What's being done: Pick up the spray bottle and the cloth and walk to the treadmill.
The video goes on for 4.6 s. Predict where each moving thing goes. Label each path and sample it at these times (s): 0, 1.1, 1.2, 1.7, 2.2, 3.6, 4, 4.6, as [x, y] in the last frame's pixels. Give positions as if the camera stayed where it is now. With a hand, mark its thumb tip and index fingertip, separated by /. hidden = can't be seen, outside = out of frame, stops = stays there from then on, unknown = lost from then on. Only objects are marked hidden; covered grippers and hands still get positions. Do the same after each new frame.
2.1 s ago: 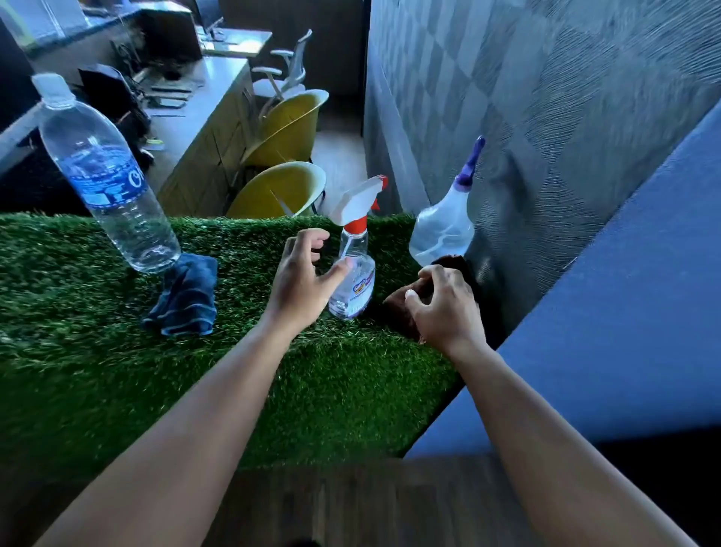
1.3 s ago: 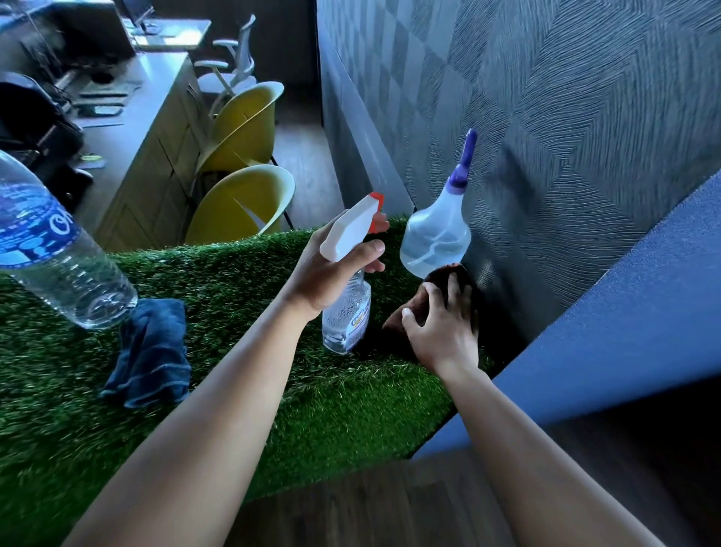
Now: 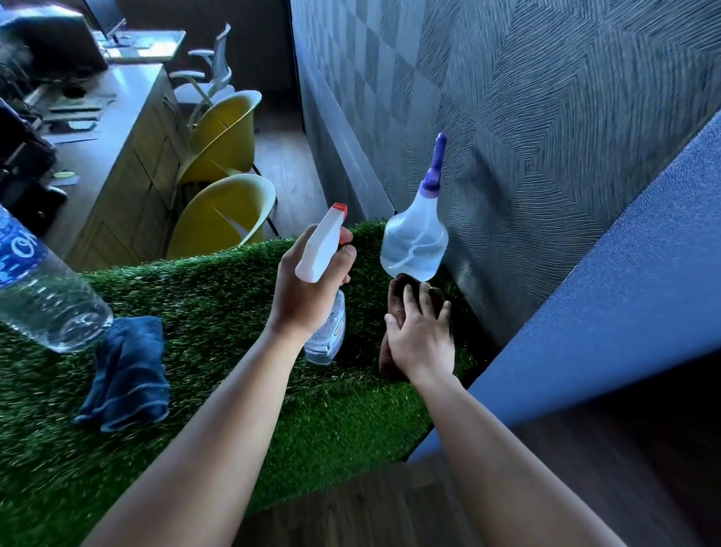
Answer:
clear spray bottle with white and red trigger: [326, 295] [327, 301] [326, 302] [325, 310] [395, 347] hidden hidden hidden
brown cloth: [408, 321] [407, 324] [402, 325] [405, 324] [483, 362] hidden hidden hidden
left hand: [350, 248]/[350, 234] [359, 256]/[356, 244] [359, 256]/[356, 245] [360, 261]/[356, 253] [445, 298]/[444, 292] unknown
right hand: [389, 313]/[410, 284] [402, 317]/[408, 296] [387, 320]/[399, 296] [403, 327]/[409, 299] [489, 365]/[501, 331] unknown

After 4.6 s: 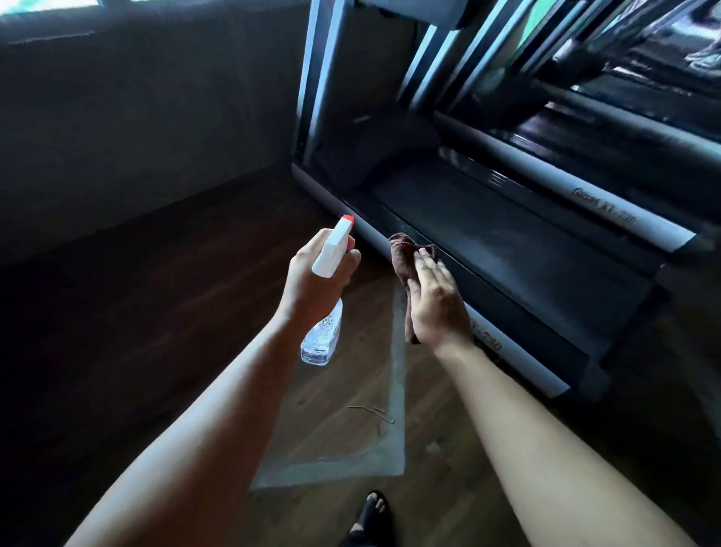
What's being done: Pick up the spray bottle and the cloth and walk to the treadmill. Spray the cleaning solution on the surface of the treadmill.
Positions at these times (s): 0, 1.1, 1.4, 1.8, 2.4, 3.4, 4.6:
clear spray bottle with white and red trigger: [327, 300] [468, 146] [488, 143] [509, 153] [485, 192] [423, 212] [403, 216]
brown cloth: [410, 276] [527, 162] [544, 162] [560, 172] [522, 209] [453, 235] [444, 242]
left hand: [354, 253]/[348, 252] [496, 126]/[494, 126] [512, 129]/[510, 129] [528, 143]/[528, 142] [500, 184]/[499, 183] [437, 199]/[434, 201] [417, 203]/[416, 204]
right hand: [414, 280]/[420, 257] [532, 159]/[543, 148] [546, 161]/[558, 151] [562, 171]/[571, 164] [523, 209]/[531, 204] [453, 234]/[459, 228] [442, 242]/[447, 237]

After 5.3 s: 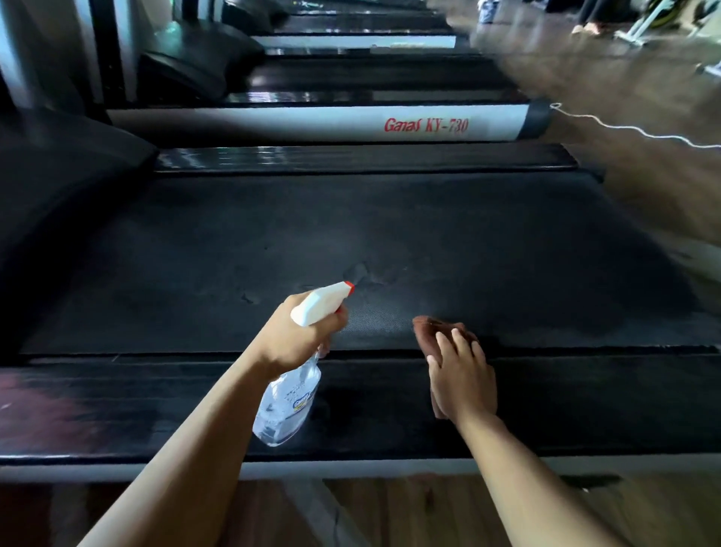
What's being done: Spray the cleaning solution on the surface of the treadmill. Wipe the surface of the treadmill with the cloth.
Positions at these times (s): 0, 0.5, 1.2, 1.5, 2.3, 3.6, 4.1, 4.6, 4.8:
clear spray bottle with white and red trigger: [300, 368] [346, 350] [206, 348] [117, 350] [21, 373] stops
brown cloth: [439, 355] [458, 364] [350, 346] [289, 347] [231, 363] [239, 369] [249, 367] [244, 351] [226, 333]
left hand: [347, 317]/[360, 296] [394, 301]/[392, 292] [221, 297]/[223, 294] [121, 296]/[122, 298] [2, 317]/[3, 319] [155, 353]/[102, 338] [261, 336]/[234, 329] [243, 345]/[239, 318] [226, 329]/[220, 302]
right hand: [432, 357]/[440, 335] [451, 367]/[460, 342] [346, 348]/[354, 321] [284, 351]/[293, 325] [224, 375]/[230, 350] [266, 352]/[275, 332] [302, 346]/[307, 328] [292, 332]/[297, 315] [288, 324]/[292, 308]

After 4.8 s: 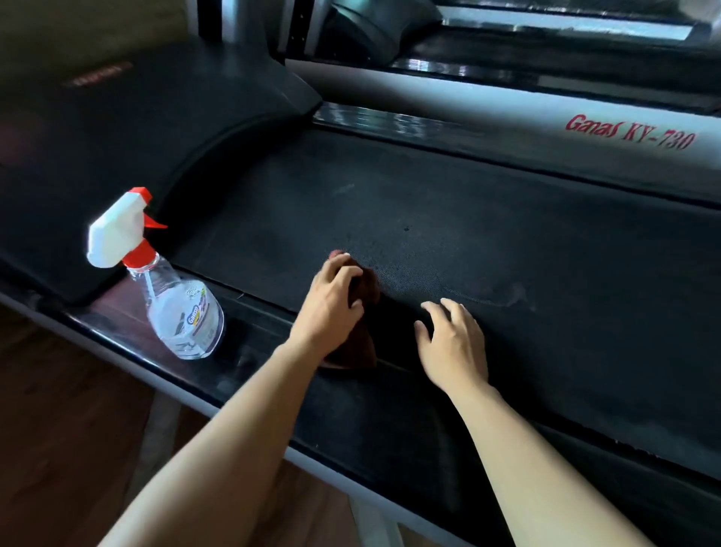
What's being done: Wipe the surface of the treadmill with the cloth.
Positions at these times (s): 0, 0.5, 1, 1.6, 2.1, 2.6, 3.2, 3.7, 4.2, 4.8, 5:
brown cloth: [354, 314] [340, 293] [327, 259] [332, 262] [349, 233] [314, 239] [316, 264] [357, 253] [314, 233] [288, 254] [330, 243]
left hand: [354, 308]/[355, 276] [367, 299]/[355, 266] [345, 264]/[337, 237] [344, 280]/[345, 250] [367, 248]/[367, 223] [333, 245]/[328, 222] [333, 281]/[332, 251] [371, 272]/[376, 246] [334, 242]/[327, 218] [308, 260]/[299, 236] [347, 257]/[346, 231]
right hand: [419, 326]/[427, 308] [412, 304]/[422, 283] [405, 292]/[415, 272] stops

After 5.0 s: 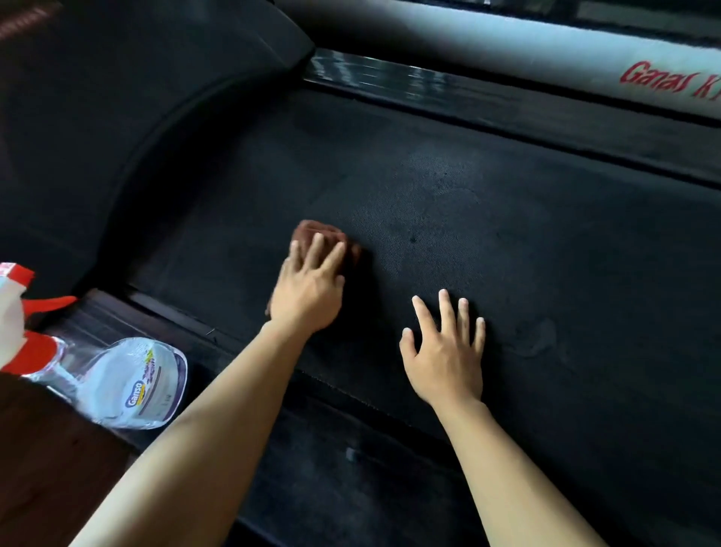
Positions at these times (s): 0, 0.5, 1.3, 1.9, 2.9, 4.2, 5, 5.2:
brown cloth: [317, 263] [256, 251] [191, 256] [263, 243] [241, 227] [315, 251] [333, 253] [386, 231]
left hand: [338, 278]/[338, 242] [281, 255]/[269, 228] [216, 248]/[189, 231] [284, 251]/[274, 219] [262, 228]/[247, 204] [334, 266]/[333, 231] [352, 267]/[348, 235] [405, 245]/[405, 215]
right hand: [410, 333]/[421, 302] [384, 310]/[396, 287] [348, 256]/[356, 230] [351, 253]/[357, 232] [355, 250]/[357, 230] [476, 312]/[490, 289] [486, 325]/[501, 299] [485, 326]/[500, 299]

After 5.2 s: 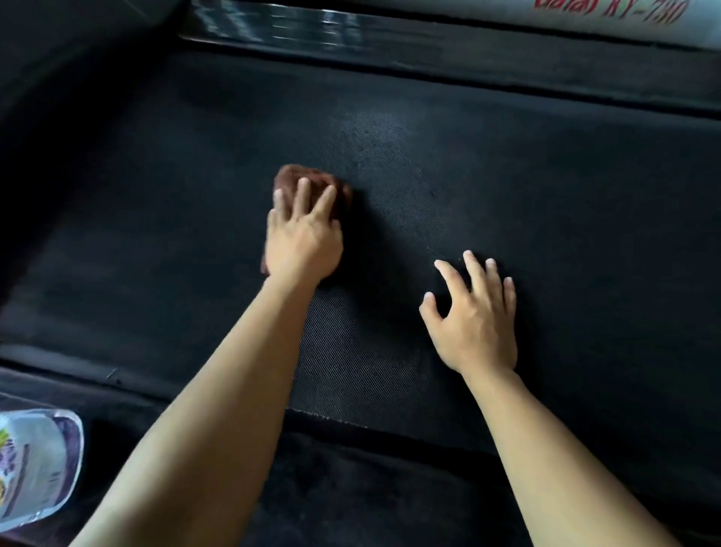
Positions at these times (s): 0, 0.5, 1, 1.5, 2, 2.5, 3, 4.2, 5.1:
brown cloth: [308, 210] [269, 282] [350, 284] [248, 279] [382, 329] [321, 285] [303, 317] [380, 281] [405, 290]
left hand: [333, 223]/[327, 187] [292, 309]/[292, 266] [369, 316]/[376, 273] [275, 291]/[267, 250] [401, 366]/[413, 317] [348, 306]/[344, 262] [324, 351]/[326, 304] [403, 309]/[410, 264] [427, 322]/[436, 279]
right hand: [432, 297]/[444, 264] [434, 295]/[444, 264] [437, 296]/[445, 266] [436, 302]/[449, 271] [485, 360]/[500, 324] stops

